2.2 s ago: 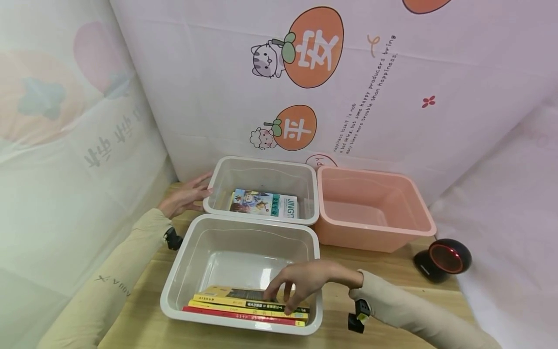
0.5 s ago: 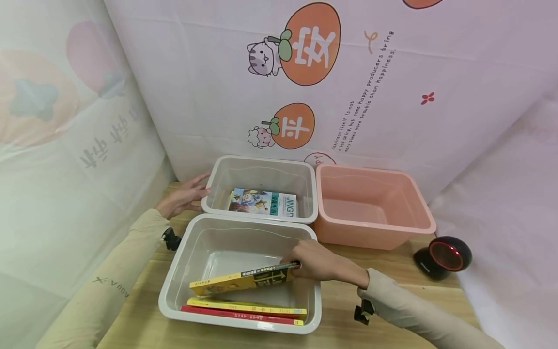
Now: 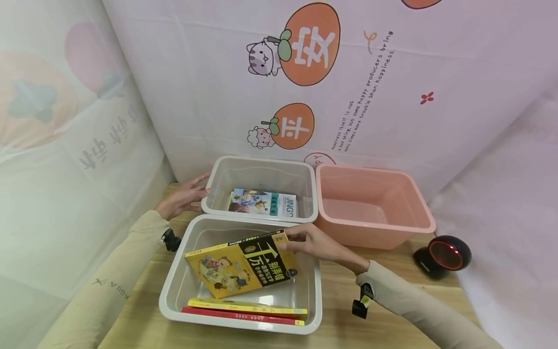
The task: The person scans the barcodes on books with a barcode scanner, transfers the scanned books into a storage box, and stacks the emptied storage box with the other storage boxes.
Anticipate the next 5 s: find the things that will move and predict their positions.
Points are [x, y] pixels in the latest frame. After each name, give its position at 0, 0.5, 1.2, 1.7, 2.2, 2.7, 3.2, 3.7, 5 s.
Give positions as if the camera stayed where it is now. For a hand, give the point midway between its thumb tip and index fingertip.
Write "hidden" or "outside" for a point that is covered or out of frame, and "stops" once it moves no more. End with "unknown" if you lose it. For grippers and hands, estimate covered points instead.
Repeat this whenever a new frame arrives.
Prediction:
yellow and black children's book: [242, 265] [244, 265] [256, 251] [281, 227] [317, 212] [343, 205] [368, 194] [401, 210] hidden
right hand: [290, 250] [284, 247] [291, 223] [320, 198] [358, 179] [386, 174] [413, 163] [440, 175] unknown

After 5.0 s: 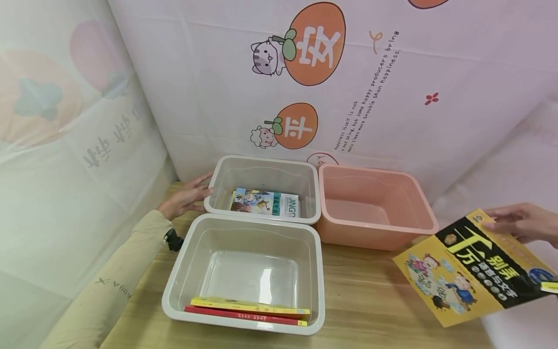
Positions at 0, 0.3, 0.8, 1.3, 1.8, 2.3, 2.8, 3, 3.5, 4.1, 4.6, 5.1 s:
yellow and black children's book: hidden hidden hidden [456, 248] [431, 230] [410, 219] [384, 201] [374, 195] [367, 187] [335, 178] [305, 184] [280, 187]

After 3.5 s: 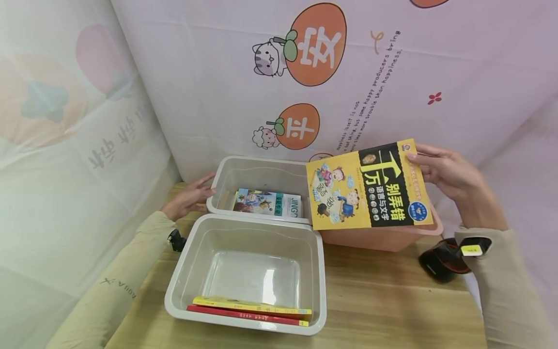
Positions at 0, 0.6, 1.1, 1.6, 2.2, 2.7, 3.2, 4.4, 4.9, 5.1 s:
yellow and black children's book: [368, 187] [338, 178] [308, 182] [284, 185] [265, 200] stops
right hand: [411, 153] [379, 146] [343, 157] [317, 164] [307, 174] [300, 175] [293, 185] [271, 259] [285, 305] [291, 310]

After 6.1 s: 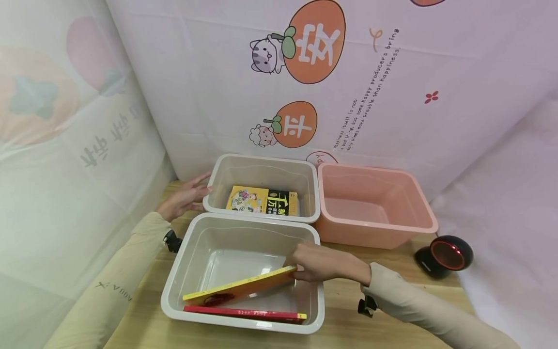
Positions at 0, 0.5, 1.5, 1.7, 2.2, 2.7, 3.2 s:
yellow book with a blue title label: [242, 289] [238, 281] [262, 262] [272, 254] [295, 230] [331, 205] [371, 197]
right hand: [295, 277] [278, 265] [288, 234] [296, 223] [325, 199] [367, 177] [412, 170]

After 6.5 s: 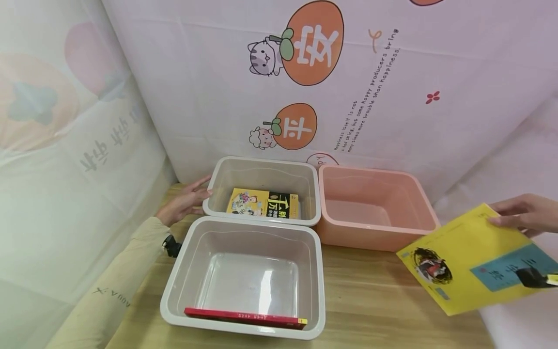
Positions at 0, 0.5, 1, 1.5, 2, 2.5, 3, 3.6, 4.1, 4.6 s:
yellow book with a blue title label: hidden [446, 244] [412, 225] [388, 199] [362, 180] [328, 179] [292, 190] [273, 197] [265, 204] [265, 204]

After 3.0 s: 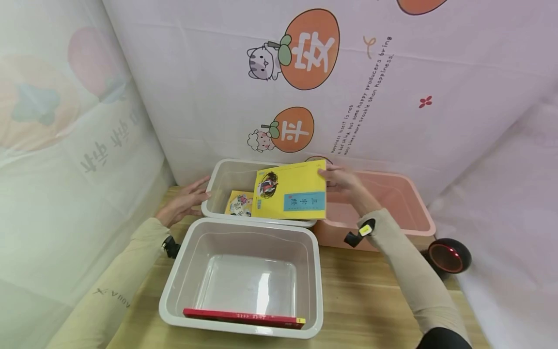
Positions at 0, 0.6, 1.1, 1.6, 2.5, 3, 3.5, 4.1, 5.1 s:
yellow book with a blue title label: [290, 192] [271, 199] [264, 206] stops
right hand: [322, 170] [306, 176] [299, 178] [298, 184] [284, 209] [278, 228] [273, 254] [271, 293] [294, 310]

